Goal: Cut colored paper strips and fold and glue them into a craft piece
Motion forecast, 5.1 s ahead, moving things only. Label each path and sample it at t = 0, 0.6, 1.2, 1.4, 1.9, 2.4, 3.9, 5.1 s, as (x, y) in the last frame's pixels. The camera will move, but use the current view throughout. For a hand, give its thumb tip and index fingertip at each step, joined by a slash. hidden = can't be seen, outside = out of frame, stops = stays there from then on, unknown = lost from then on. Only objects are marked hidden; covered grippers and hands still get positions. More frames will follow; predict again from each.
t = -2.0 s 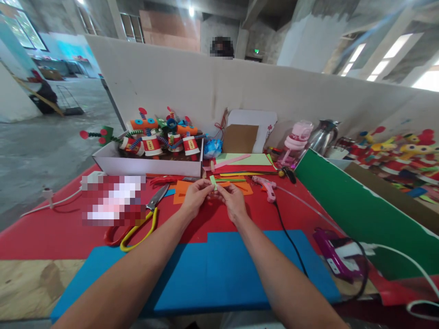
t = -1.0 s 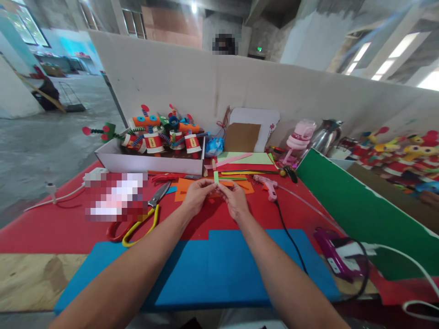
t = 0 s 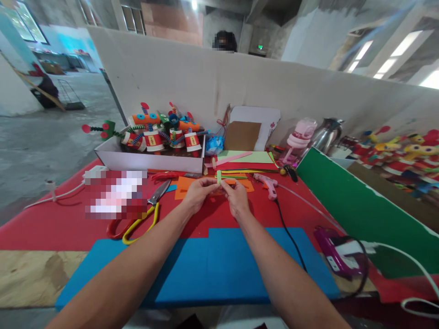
small light green paper strip: (219, 177) (215, 176) (215, 176) (215, 176) (217, 176) (222, 175) (227, 175) (222, 183)

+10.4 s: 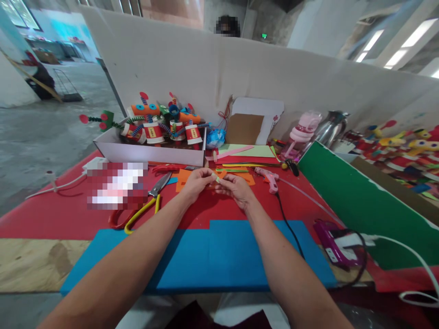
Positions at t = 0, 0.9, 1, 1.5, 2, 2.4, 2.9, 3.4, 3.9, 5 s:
small light green paper strip: (218, 179) (219, 171) (219, 170) (217, 171) (218, 171) (217, 172) (223, 169) (221, 171) (223, 171) (222, 175)
right hand: (217, 180)/(218, 181) (221, 172)/(223, 174) (222, 172)/(223, 175) (235, 165)/(236, 170) (221, 174)/(224, 174) (218, 175)/(218, 172) (223, 171)/(222, 172) (220, 173)/(221, 174) (221, 172)/(223, 174) (216, 179)/(221, 177)

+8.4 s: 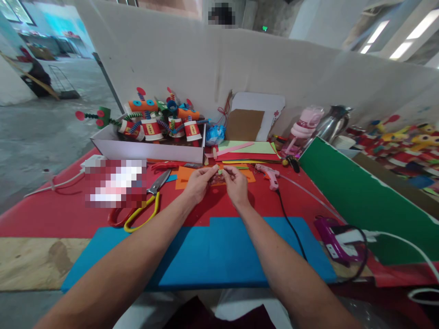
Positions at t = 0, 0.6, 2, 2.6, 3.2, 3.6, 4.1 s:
left hand: (221, 167)/(219, 172) (223, 172)/(217, 170) (219, 174)/(224, 177) (219, 171)/(222, 171) (223, 174)/(217, 173) stops

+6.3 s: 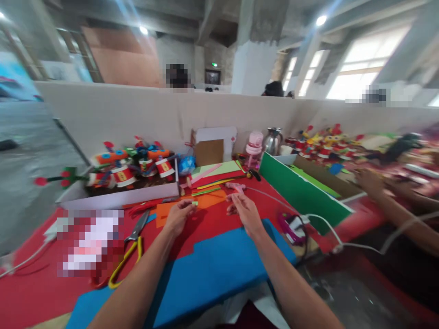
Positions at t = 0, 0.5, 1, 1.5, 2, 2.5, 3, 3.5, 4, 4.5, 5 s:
pink hot glue gun: (237, 189) (237, 189) (238, 189) (227, 187) (216, 196) (214, 196) (214, 197) (214, 197) (215, 196) (215, 196) (225, 191)
right hand: (232, 194)/(228, 198) (308, 218)/(302, 223) (239, 194)/(242, 191) (228, 186)/(229, 193) (215, 203)/(216, 193) (216, 204)/(216, 194) (215, 204)/(215, 195) (215, 205)/(215, 195) (216, 204)/(215, 196) (215, 203)/(216, 195) (221, 196)/(226, 197)

